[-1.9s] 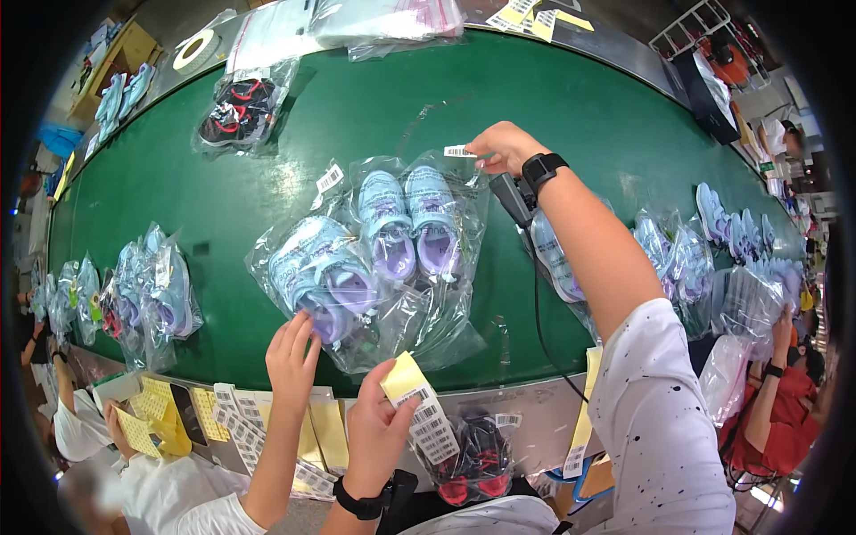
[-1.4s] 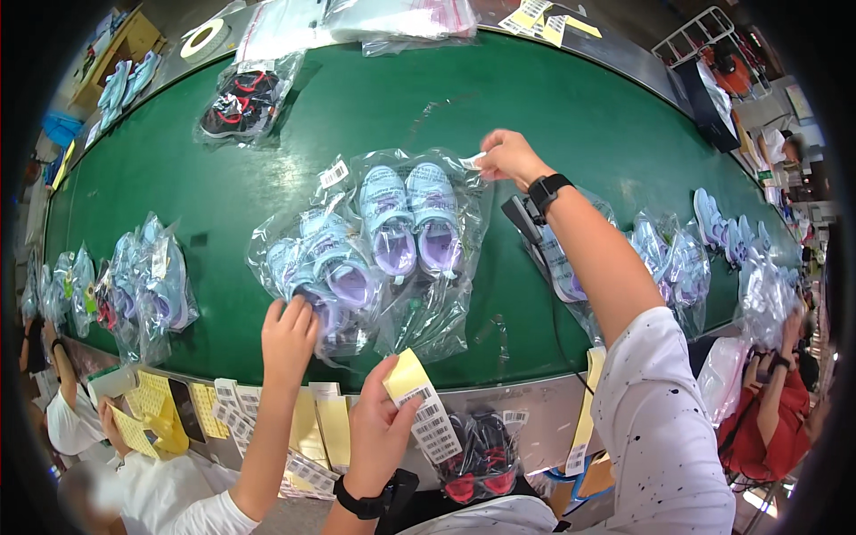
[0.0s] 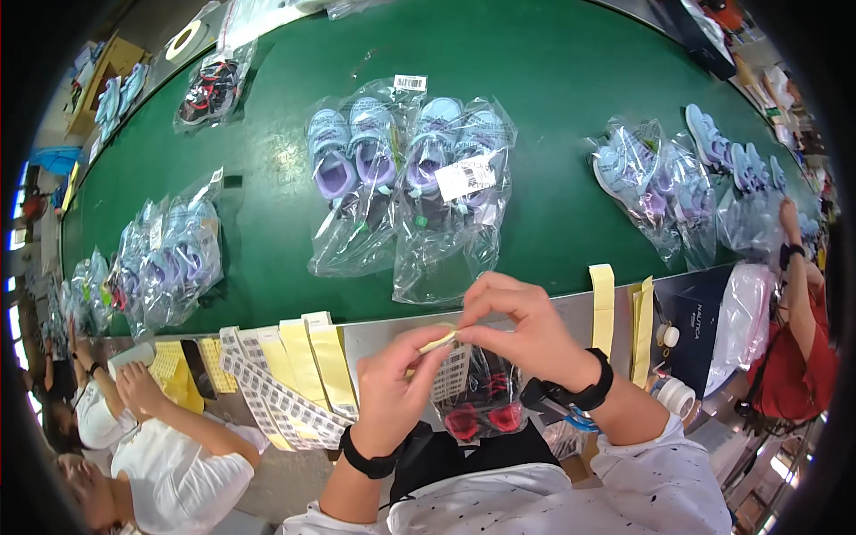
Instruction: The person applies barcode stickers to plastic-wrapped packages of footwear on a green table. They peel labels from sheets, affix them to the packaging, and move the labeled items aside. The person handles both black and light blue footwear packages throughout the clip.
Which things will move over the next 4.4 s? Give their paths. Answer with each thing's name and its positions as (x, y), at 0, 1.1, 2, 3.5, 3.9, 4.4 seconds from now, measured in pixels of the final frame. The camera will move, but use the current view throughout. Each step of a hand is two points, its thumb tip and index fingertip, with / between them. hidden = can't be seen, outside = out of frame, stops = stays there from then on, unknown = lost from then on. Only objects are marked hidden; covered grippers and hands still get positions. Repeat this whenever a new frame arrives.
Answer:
barcode label strip with yellow backing: (448, 364) (500, 296) (507, 288) (593, 268) (589, 284) (589, 283)
white barcode sticker: hidden (540, 88) (514, 114) (505, 112) stops
left hand: (441, 348)/(438, 327) (477, 306)/(444, 264) (493, 302)/(462, 258) (584, 268)/(580, 246) (578, 286)/(577, 267) (580, 281)/(576, 258)
right hand: (464, 335)/(468, 326) (533, 107)/(539, 105) (516, 123)/(518, 109) (603, 246)/(605, 243) (605, 270)/(603, 256) (601, 259)/(603, 250)

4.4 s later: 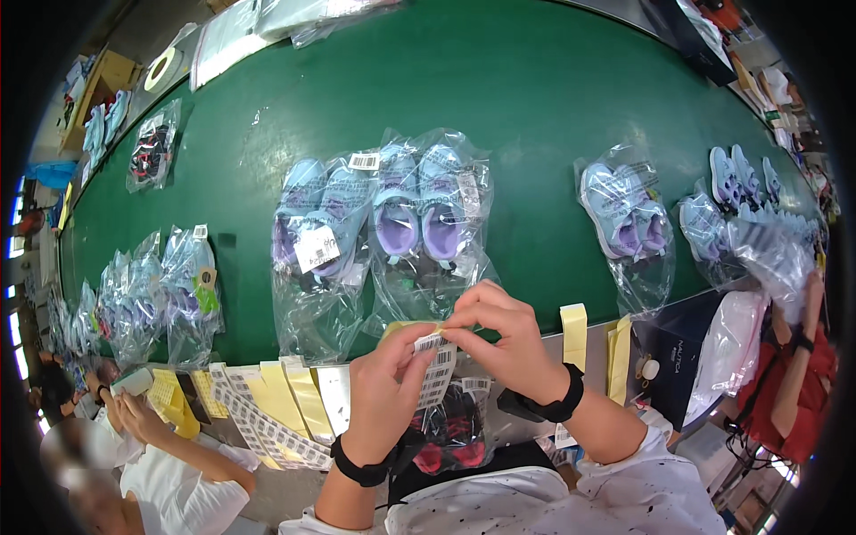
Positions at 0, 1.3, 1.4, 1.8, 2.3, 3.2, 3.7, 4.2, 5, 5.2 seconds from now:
barcode label strip with yellow backing: (433, 361) (405, 327) (405, 327) (407, 341) (418, 354) (465, 354) (493, 352) (510, 349) (552, 353) (522, 349)
bagged light blue shoes: (626, 217) (626, 217) (626, 217) (626, 217) (626, 217) (626, 217) (626, 217) (533, 203) (521, 214) (521, 214)
white barcode sticker: hidden (374, 310) (374, 313) (398, 318) (526, 145) (517, 174) (521, 178) (521, 178) (521, 178) hidden
white barcode sticker: hidden hidden hidden hidden hidden hidden hidden hidden (577, 328) (647, 254)
left hand: (428, 357)/(427, 330) (402, 328)/(394, 303) (402, 331)/(394, 306) (390, 332)/(378, 300) (393, 343)/(375, 314) (447, 346)/(426, 316) (478, 348)/(458, 315) (493, 339)/(488, 316) (537, 342)/(522, 305) (515, 345)/(494, 303)
right hand: (449, 336)/(453, 326) (431, 315)/(421, 296) (430, 318)/(424, 301) (459, 286)/(463, 284) (496, 181)/(520, 156) (499, 170)/(504, 172) (569, 177)/(573, 150) (555, 235)/(562, 195) (560, 332)/(566, 323) (595, 251)/(594, 245)

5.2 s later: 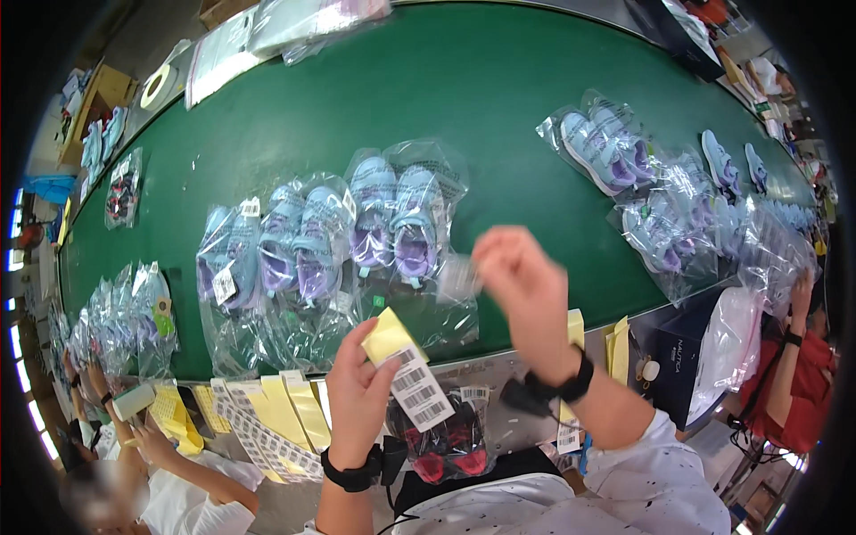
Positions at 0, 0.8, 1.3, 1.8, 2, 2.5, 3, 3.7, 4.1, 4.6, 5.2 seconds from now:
barcode label strip with yellow backing: (408, 372) (432, 359) (445, 363) (502, 376) (503, 380) (503, 361) (534, 358) (517, 361) (540, 355) (574, 346) (588, 350)
bagged light blue shoes: (603, 148) (603, 148) (569, 150) (499, 214) stops
bagged light blue shoes: (661, 234) (661, 234) (661, 234) (661, 234) (661, 234) (661, 234) (661, 234) (655, 228) (632, 218) (572, 217) (572, 217)
white barcode sticker: (457, 276) (464, 156) (456, 158) stops
white barcode sticker: hidden hidden hidden hidden hidden (608, 167) (533, 150) (521, 158) (521, 158) hidden hidden
left hand: (398, 368)/(377, 324) (419, 359)/(397, 317) (434, 359)/(408, 322) (485, 360)/(486, 342) (489, 364)/(491, 348) (492, 364)/(468, 324) (524, 362)/(504, 322) (512, 367)/(489, 327) (525, 345)/(520, 320) (559, 340)/(554, 317) (574, 348)/(574, 331)
right hand: (476, 264)/(479, 256) (457, 159)/(463, 154) (592, 137)/(596, 128) (512, 352)/(505, 334) (517, 357)/(517, 346) (600, 175)/(596, 170) (530, 147)/(528, 150) (650, 214)/(652, 214) (633, 223)/(643, 211) (586, 321)/(584, 309) (600, 333)/(604, 327)

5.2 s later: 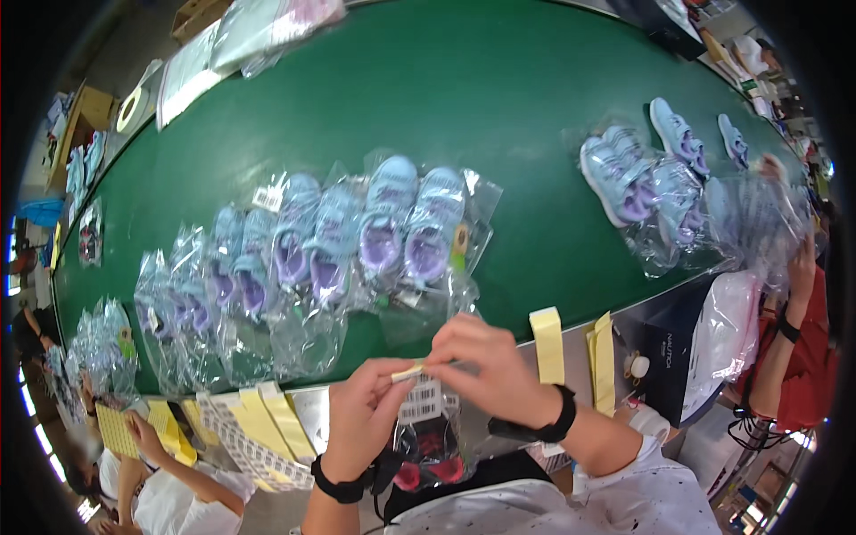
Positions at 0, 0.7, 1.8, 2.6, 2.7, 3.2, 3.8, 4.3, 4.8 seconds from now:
barcode label strip with yellow backing: (419, 391) (419, 362) (430, 367) (433, 365) (437, 346) (440, 339) (451, 331) (450, 338) (477, 325)
bagged light blue shoes: (619, 175) (619, 175) (507, 212) (494, 221) stops
bagged light blue shoes: (677, 205) (677, 205) (677, 205) (677, 205) (677, 205) (677, 205) (677, 205) (648, 212) (561, 210)
white barcode sticker: (408, 372) (476, 189) hidden hidden hidden hidden hidden hidden hidden
white barcode sticker: hidden hidden hidden (434, 367) (452, 365) (585, 176) (570, 168) (565, 171) hidden
white barcode sticker: hidden hidden hidden hidden hidden (457, 360) (480, 351) (463, 346) (514, 345)
left hand: (407, 387)/(406, 367) (412, 368)/(398, 335) (417, 365)/(415, 343) (428, 368)/(417, 345) (437, 372)/(417, 332) (448, 371)/(424, 326) (470, 364)/(443, 317) (456, 355)/(447, 331) (503, 354)/(501, 329)
right hand: (432, 373)/(436, 366) (487, 189)/(489, 191) (531, 214)/(534, 192) (457, 360)/(461, 354) (469, 360)/(475, 353) (561, 176)/(556, 179) (536, 171)/(542, 158) (649, 199)/(660, 190) (559, 306)/(557, 285)

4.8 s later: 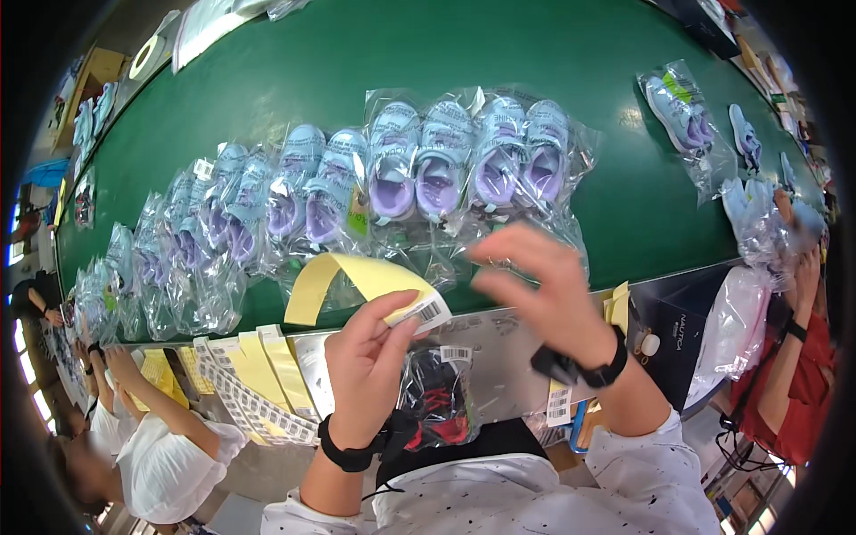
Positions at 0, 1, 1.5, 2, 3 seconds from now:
barcode label strip with yellow backing: (381, 284) (439, 330) (466, 296) (497, 291) (490, 283)
white barcode sticker: (425, 313) (444, 331) (472, 318) (507, 314) (574, 137)
left hand: (411, 322)/(411, 292) (445, 334)/(449, 310) (479, 324)/(471, 285) (497, 317)/(481, 269) (505, 317)/(479, 270)
right hand: (490, 272)/(489, 245) (477, 326)/(480, 321) (504, 313)/(509, 306) (528, 320)/(537, 313) (584, 139)/(584, 143)

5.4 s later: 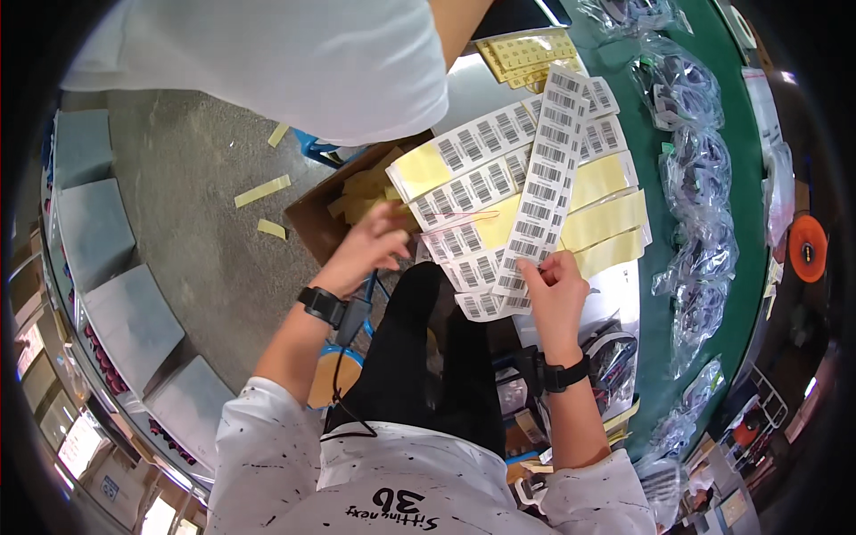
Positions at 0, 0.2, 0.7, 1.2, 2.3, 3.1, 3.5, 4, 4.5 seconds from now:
long barcode label strip: (546, 181) (550, 182) (552, 181) (537, 184) (694, 342) (686, 414) (695, 406) (681, 393) (686, 372)
bagged blue shoes with green tag: (689, 401) (689, 401) (689, 401) (689, 401) (689, 401) (689, 401) (689, 401) (696, 345) (712, 313)
left hand: (403, 228)/(405, 214) (379, 226)/(380, 230) (346, 253)/(337, 248) (487, 282)/(480, 280) (611, 403)/(616, 378) (688, 397)/(693, 391) (688, 397)/(698, 377) (684, 387)/(690, 371) (689, 363)/(694, 347)
right hand: (523, 265)/(543, 273) (526, 262)/(546, 272) (527, 261)/(547, 271) (536, 260)/(533, 269) (687, 364)/(688, 356) (693, 412)/(698, 408) (700, 415)/(703, 416) (689, 359)/(700, 370) (724, 345)/(723, 347)

